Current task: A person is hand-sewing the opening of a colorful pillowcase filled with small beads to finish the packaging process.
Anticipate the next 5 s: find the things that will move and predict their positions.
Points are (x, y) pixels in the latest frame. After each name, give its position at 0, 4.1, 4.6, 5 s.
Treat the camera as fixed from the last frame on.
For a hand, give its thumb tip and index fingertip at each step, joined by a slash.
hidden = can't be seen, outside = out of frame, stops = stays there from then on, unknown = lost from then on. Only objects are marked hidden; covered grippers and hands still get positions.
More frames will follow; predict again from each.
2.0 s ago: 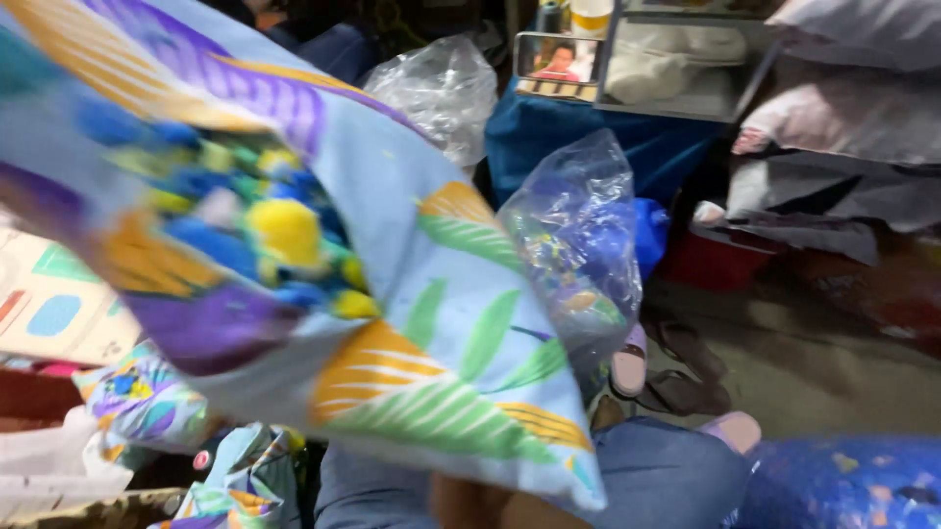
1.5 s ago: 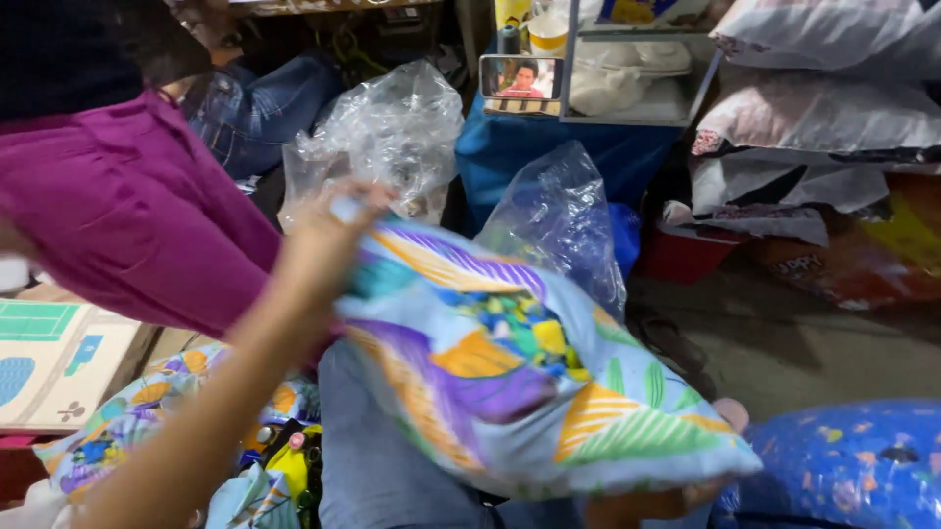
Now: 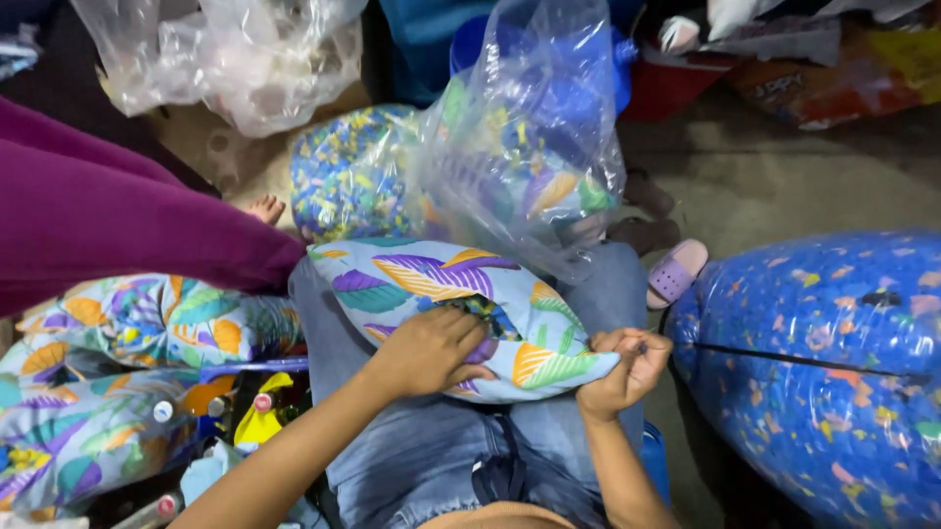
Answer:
leaf-patterned stuffed pillowcase: (459, 320) hidden (434, 236) (386, 162)
right hand: (642, 338)/(634, 335) (692, 270)/(686, 231) (560, 218)/(563, 214) (658, 136)/(665, 136)

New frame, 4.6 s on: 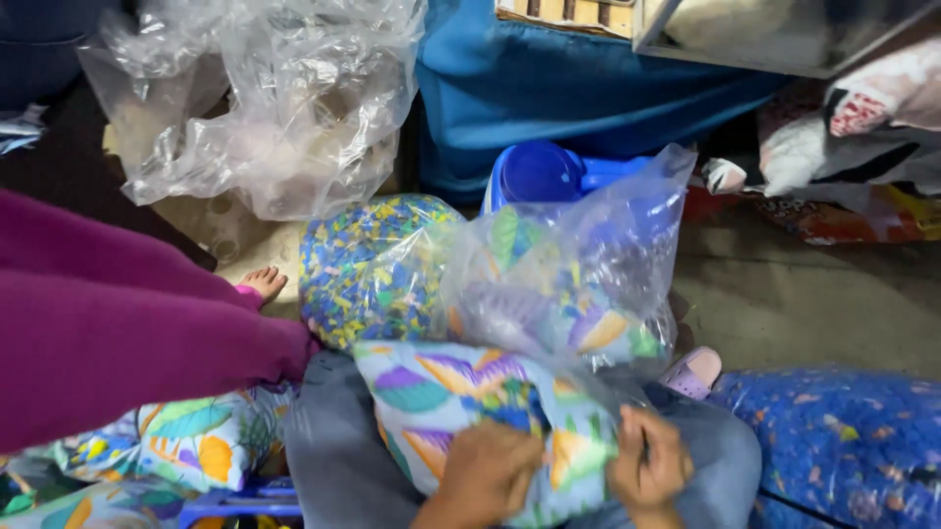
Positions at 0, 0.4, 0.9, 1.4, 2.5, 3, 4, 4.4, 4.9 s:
leaf-patterned stuffed pillowcase: (485, 426) (513, 509) outside outside outside outside outside outside outside
left hand: (526, 471)/(527, 473) outside outside outside outside outside outside outside outside
right hand: (635, 425)/(634, 413) outside outside outside outside outside outside outside unknown

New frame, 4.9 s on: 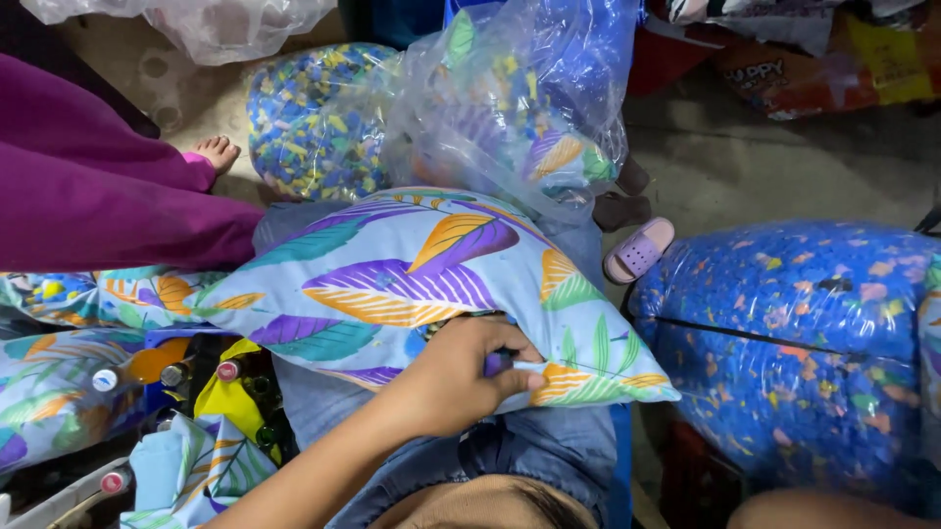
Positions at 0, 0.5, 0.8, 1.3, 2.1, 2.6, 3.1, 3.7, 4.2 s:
leaf-patterned stuffed pillowcase: (434, 301) (428, 301) (417, 295) (412, 293) (413, 294) (412, 293) (412, 292) (421, 291) (422, 293)
sewing needle with dark thread: (577, 383) (603, 407) (562, 370) (565, 369) (569, 378) (564, 376) (572, 373) (519, 361) hidden
left hand: (542, 379)/(537, 368) (541, 372)/(534, 365) (541, 370)/(530, 359) (539, 369)/(529, 360) (536, 366)/(528, 361) (540, 369)/(526, 370) (536, 371)/(518, 376) (522, 356)/(519, 372) (551, 381)/(546, 369)

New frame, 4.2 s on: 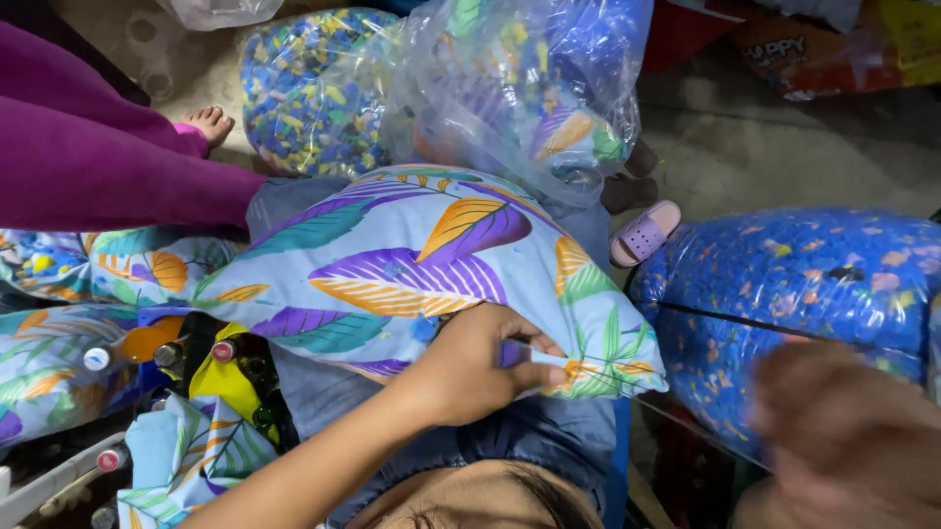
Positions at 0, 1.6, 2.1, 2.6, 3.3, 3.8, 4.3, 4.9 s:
leaf-patterned stuffed pillowcase: (429, 282) (432, 290) (440, 292) (448, 283) (446, 274) (444, 275) (438, 276) (435, 275)
sewing needle with dark thread: hidden hidden (622, 357) (601, 363) (595, 355) (590, 357) (578, 359) (581, 360)
left hand: (563, 378)/(557, 364) (544, 364)/(544, 350) (555, 354)/(553, 353) (569, 341)/(557, 340) (571, 341)/(541, 350) (571, 334)/(541, 350) (565, 339)/(527, 364) (555, 339)/(553, 351)
right hand: outside/(765, 507) outside (638, 362)/(636, 347) (616, 379)/(610, 371) (608, 367)/(604, 360) (607, 367)/(596, 353) (596, 359)/(588, 356) (607, 363)/(603, 372)

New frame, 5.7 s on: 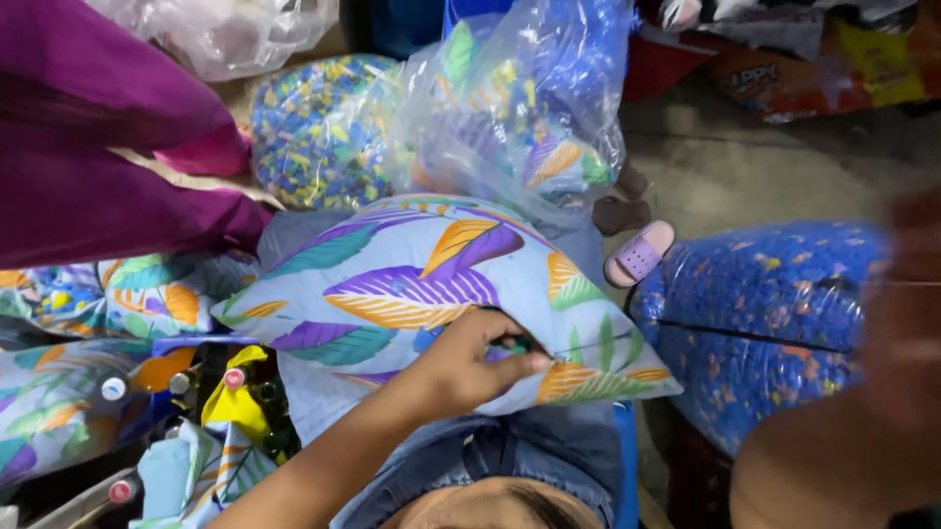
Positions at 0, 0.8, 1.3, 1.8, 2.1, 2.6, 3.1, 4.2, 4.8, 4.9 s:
leaf-patterned stuffed pillowcase: (444, 301) (446, 302) (446, 302) (448, 296) (469, 291) (481, 287) (465, 288) (447, 301) (440, 293) (440, 292)
sewing needle with dark thread: hidden hidden (623, 330) hidden hidden hidden hidden hidden (594, 359) (595, 358)
left hand: (548, 365)/(549, 359) (490, 354)/(513, 340) (551, 363)/(558, 388) (422, 221)/(433, 262) (480, 289)/(475, 323) (454, 309)/(451, 334) (598, 521)/(579, 511) (518, 397)/(501, 352) (556, 356)/(556, 357) (552, 353)/(556, 357)

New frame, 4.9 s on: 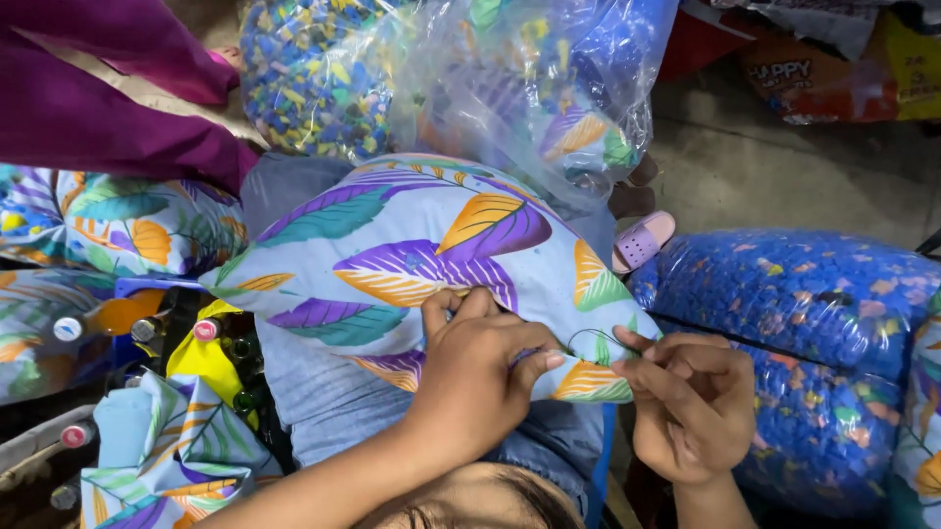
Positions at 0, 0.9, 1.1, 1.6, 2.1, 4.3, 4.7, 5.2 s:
leaf-patterned stuffed pillowcase: (438, 273) (436, 269) (435, 269) (435, 267) (432, 269) (423, 286) (431, 291) (431, 291)
sewing needle with dark thread: (600, 364) (588, 357) (586, 358) (584, 364) (560, 377) hidden hidden hidden
left hand: (556, 356)/(559, 360) (559, 350)/(553, 357) (558, 350)/(550, 357) (555, 349)/(551, 362) (546, 371)/(540, 379) (516, 351)/(515, 358) (510, 348)/(516, 343) (461, 251)/(475, 288)
right hand: (622, 365)/(630, 360) (614, 368)/(608, 354) (616, 367)/(603, 360) (613, 366)/(603, 365) (586, 366)/(574, 372) (873, 382)/(911, 424) outside (635, 403)/(671, 332)

